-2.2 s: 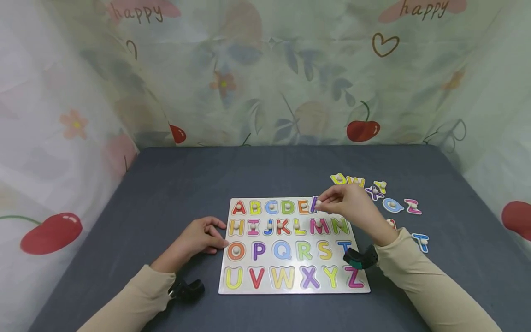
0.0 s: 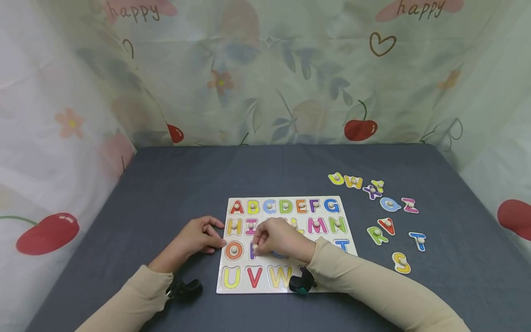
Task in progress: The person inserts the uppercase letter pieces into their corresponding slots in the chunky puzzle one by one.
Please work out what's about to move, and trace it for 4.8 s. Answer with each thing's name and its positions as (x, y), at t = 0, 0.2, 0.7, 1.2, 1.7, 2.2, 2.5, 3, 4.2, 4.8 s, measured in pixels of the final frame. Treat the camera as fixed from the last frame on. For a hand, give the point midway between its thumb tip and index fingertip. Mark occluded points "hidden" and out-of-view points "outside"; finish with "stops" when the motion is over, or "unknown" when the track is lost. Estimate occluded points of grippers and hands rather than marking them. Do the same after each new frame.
light blue letter Q piece: (390, 204) (390, 204) (390, 204) (390, 204) (390, 204) (390, 204) (388, 204) (387, 204) (383, 201) (350, 197)
right hand: (256, 246) (256, 247) (265, 232) (333, 184) (378, 182) (384, 195) (385, 200) (381, 203) (379, 201) (348, 198)

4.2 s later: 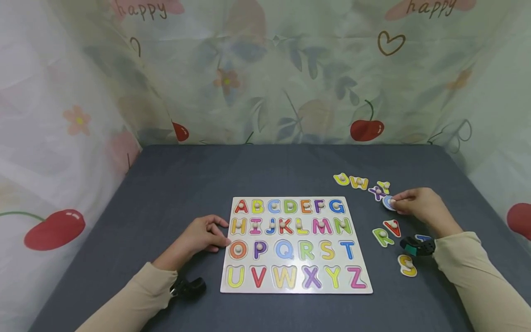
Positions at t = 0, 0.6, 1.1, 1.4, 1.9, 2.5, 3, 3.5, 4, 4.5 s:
light blue letter Q piece: (390, 202) (356, 198) (322, 211) (303, 220) (286, 244) (282, 248) stops
right hand: (385, 202) (354, 199) (322, 211) (303, 220) (288, 242) (284, 246) (283, 247) (283, 247) (286, 241) (338, 196)

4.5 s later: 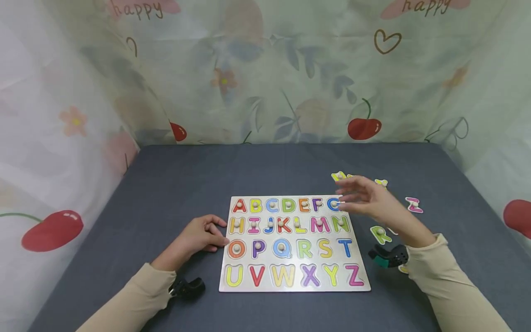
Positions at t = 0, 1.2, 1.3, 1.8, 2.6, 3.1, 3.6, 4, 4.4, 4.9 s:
green letter R piece: (380, 235) (380, 235) (380, 234) (379, 235) (344, 228) (312, 243) (304, 248) stops
right hand: (336, 195) (377, 230) (377, 231) (374, 231) (342, 227) (312, 241) (304, 245) (304, 245) (303, 245) (310, 227)

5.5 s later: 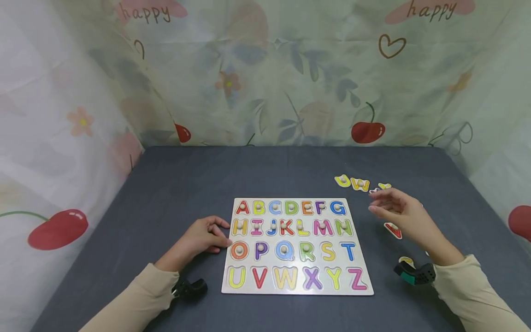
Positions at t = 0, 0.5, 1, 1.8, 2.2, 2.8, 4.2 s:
yellow letter S piece: (407, 263) (407, 263) (407, 266) (406, 265) (378, 244) (340, 246) (328, 249)
right hand: (366, 202) (394, 239) (402, 261) (399, 262) (373, 244) (336, 245) (324, 250)

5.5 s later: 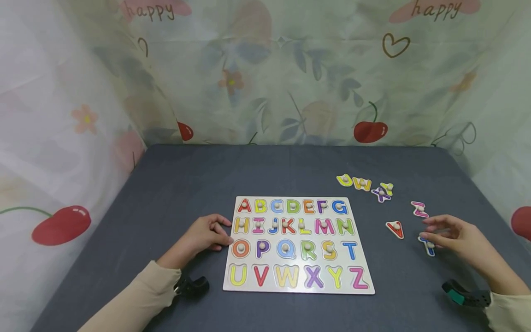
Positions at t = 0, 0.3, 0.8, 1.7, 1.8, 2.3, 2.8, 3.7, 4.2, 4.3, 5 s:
blue letter T piece: (428, 244) (428, 244) (428, 244) (404, 221) (394, 221) (354, 242) (350, 249) stops
right hand: (414, 227) (417, 236) (419, 242) (398, 221) (389, 221) (350, 239) (346, 247) (345, 248) (354, 218) (355, 206) (344, 168)

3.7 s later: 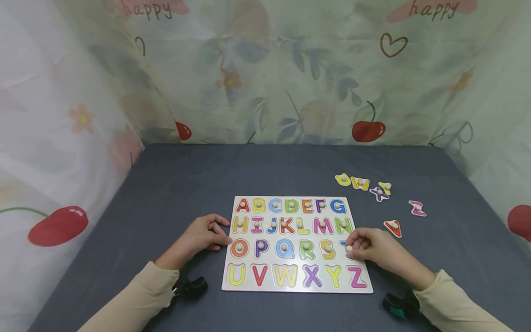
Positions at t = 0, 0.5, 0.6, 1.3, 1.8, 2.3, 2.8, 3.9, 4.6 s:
yellow letter U piece: (343, 180) (343, 180) (343, 180) (343, 180) (342, 180) (343, 180) (334, 174) (242, 260) (235, 276)
right hand: (343, 247) (352, 217) (353, 205) (342, 167) (340, 175) (341, 179) (333, 174) (246, 258) (237, 272)

